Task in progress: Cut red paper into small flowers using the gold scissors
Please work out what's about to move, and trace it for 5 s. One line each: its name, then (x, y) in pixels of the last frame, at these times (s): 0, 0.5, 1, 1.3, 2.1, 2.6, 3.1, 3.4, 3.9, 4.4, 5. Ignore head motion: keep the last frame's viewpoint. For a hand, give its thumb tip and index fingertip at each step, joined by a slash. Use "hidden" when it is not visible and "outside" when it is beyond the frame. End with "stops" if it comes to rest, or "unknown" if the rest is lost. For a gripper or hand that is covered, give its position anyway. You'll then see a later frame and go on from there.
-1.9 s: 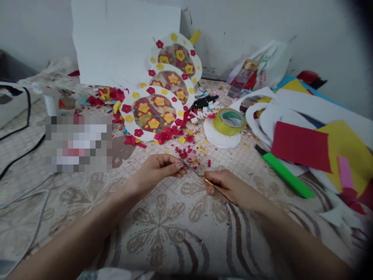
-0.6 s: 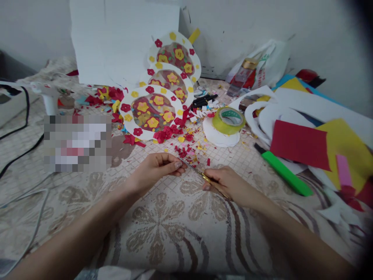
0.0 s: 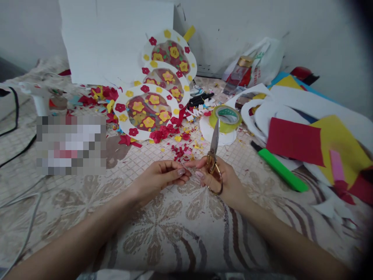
gold-handled scissors: (212, 158) (209, 162) (207, 164) (208, 161) (212, 157) (211, 180) (208, 188) stops
small red paper piece: (186, 169) (184, 169) (182, 169) (181, 168) (185, 167) (180, 161) (178, 164) stops
left hand: (186, 171)/(186, 173) (186, 172)/(186, 174) (185, 173)/(186, 175) (185, 171)/(185, 174) (183, 169)/(183, 171) (178, 164)/(179, 163) stops
right hand: (197, 173)/(199, 169) (194, 178)/(195, 173) (192, 179)/(195, 175) (194, 174)/(196, 173) (208, 164)/(200, 169) (218, 186)/(211, 197) (208, 194)/(216, 202) (206, 195)/(215, 202) (203, 198)/(214, 202) (202, 197)/(217, 202) (206, 198)/(216, 203)

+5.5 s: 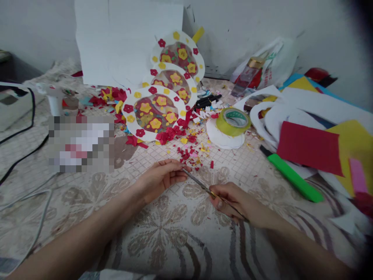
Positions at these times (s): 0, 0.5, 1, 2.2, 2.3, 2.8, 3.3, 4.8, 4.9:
gold-handled scissors: (213, 195) (212, 194) (212, 194) (209, 176) (210, 176) (212, 172) (214, 172) (219, 170) (221, 171)
small red paper piece: (183, 167) (184, 168) (183, 169) (196, 180) (197, 180) (201, 178) (202, 176) (198, 177) (196, 175)
left hand: (182, 167)/(183, 168) (182, 167)/(184, 169) (183, 168)/(184, 170) (195, 182)/(198, 185) (194, 183)/(199, 184) (194, 184)/(205, 182) (194, 188)/(208, 180) (195, 178)/(195, 180) (194, 177)/(194, 177)
right hand: (208, 203)/(221, 210) (206, 202)/(221, 208) (205, 204)/(221, 210) (201, 185)/(198, 184) (201, 184)/(199, 185) (201, 183)/(201, 183) (202, 182)/(202, 182) (207, 180)/(207, 183) (210, 179)/(213, 188)

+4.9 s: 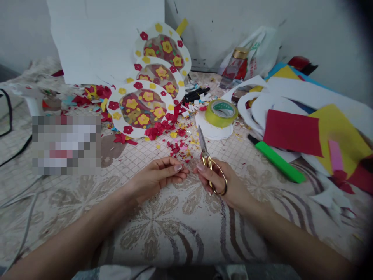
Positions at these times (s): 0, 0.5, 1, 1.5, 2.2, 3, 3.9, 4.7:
gold-handled scissors: (206, 159) (204, 173) (205, 179) stops
small red paper piece: (184, 166) (177, 159) (175, 158) stops
left hand: (181, 168)/(181, 168) (175, 162)/(176, 160) (175, 161)/(174, 160) (174, 161)/(174, 161) (174, 158)/(174, 161) (175, 160)/(173, 162) (176, 161)/(173, 163) (174, 158)/(171, 160)
right hand: (196, 168)/(200, 177) (202, 176)/(205, 192) (199, 191)/(214, 197) (199, 191)/(215, 196) (196, 189)/(213, 193) (198, 191)/(214, 195) (196, 191)/(213, 194) (196, 189)/(213, 190)

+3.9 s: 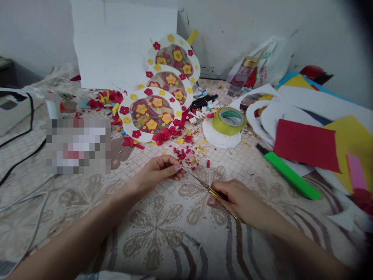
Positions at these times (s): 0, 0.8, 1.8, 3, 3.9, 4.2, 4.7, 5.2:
gold-handled scissors: (212, 191) (211, 187) (214, 191) (215, 192) (218, 169) (226, 149) stops
left hand: (183, 168)/(180, 170) (181, 165)/(178, 167) (181, 170)/(180, 171) (182, 174)/(182, 175) (180, 167)/(179, 169) (180, 165)/(179, 168) (178, 165)/(180, 168) (175, 166)/(180, 168)
right hand: (202, 201)/(220, 205) (202, 198)/(219, 201) (213, 202)/(224, 208) (209, 205)/(224, 207) (213, 178)/(225, 180) (231, 158)/(231, 149) (185, 167)/(182, 168) (185, 166)/(180, 167)

